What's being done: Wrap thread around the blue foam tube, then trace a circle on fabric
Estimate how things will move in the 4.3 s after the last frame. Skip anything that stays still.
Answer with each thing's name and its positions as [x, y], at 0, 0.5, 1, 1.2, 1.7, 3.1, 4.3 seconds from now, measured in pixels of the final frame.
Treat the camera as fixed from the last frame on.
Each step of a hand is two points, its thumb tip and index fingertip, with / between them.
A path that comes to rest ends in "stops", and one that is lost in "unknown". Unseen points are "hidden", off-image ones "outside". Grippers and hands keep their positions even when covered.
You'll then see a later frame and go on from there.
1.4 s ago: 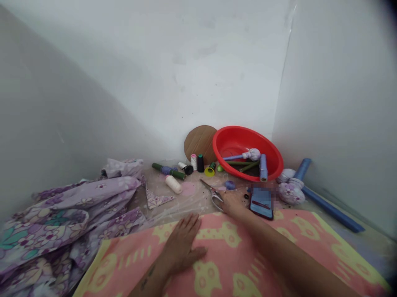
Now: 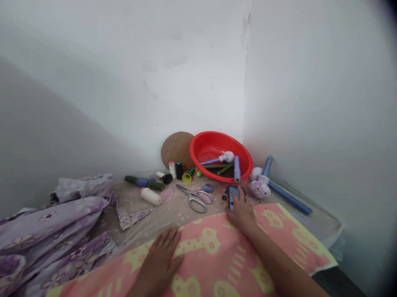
smartphone: [236, 197] [237, 196] [244, 200] stops
large white thread spool: [151, 196] [151, 196] [151, 196] [151, 196] [151, 196] [159, 183] [183, 182]
left hand: [179, 258]/[181, 234] [180, 259]/[180, 233] [159, 235]/[161, 219] [139, 225]/[141, 229] [113, 246]/[112, 239] [157, 221]/[147, 214] [144, 219]/[132, 217]
right hand: [231, 206]/[232, 192] [243, 208]/[237, 193] unknown

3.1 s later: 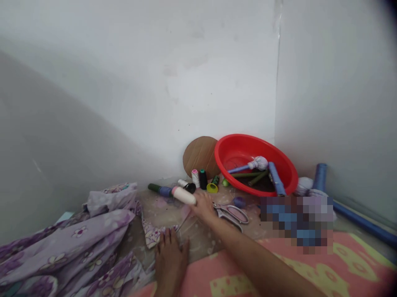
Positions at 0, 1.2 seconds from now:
large white thread spool: [184, 196] [211, 195]
left hand: [185, 242]/[173, 230] [171, 238]/[158, 233]
right hand: [192, 205]/[194, 199] [212, 220]/[209, 209]

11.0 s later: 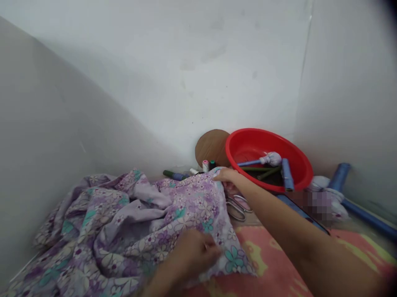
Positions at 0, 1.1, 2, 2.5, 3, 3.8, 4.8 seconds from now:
purple floral fabric: [143, 231] [147, 227] [146, 227] [145, 227] [142, 233] [136, 248] [140, 226]
left hand: [213, 244]/[206, 252] [157, 204]/[157, 204] unknown

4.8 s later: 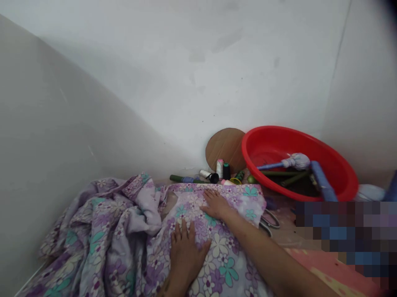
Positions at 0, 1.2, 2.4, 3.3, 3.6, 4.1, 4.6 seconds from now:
metal scissors: [268, 221] [267, 227] [274, 206] [343, 288] [341, 282] hidden hidden
purple floral fabric: [149, 241] [156, 239] [180, 231] [166, 238] stops
left hand: [208, 241]/[192, 222] [215, 236]/[207, 218] [246, 225]/[241, 210] [262, 228]/[255, 211] [241, 215]/[236, 203] [220, 229]/[209, 212] [204, 219]/[194, 207]
right hand: [202, 208]/[204, 194] [275, 225]/[266, 221] [270, 204]/[262, 194] outside [347, 291]/[328, 269] [234, 227]/[232, 209] [234, 226]/[231, 208]

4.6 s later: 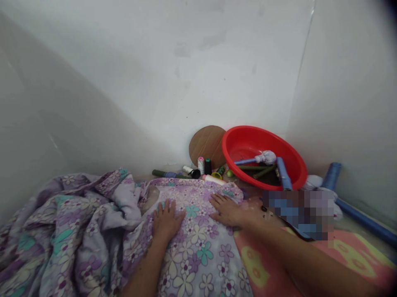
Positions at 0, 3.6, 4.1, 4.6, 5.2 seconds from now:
round cardboard disc: [208, 148] [188, 230] stops
left hand: [184, 211]/[175, 201] [163, 214]/[162, 210] [163, 212]/[161, 208] [197, 221]/[195, 204] unknown
right hand: [211, 215]/[209, 200] [220, 205]/[222, 207] [222, 206]/[220, 204] [222, 206]/[221, 207] [237, 248]/[241, 259]

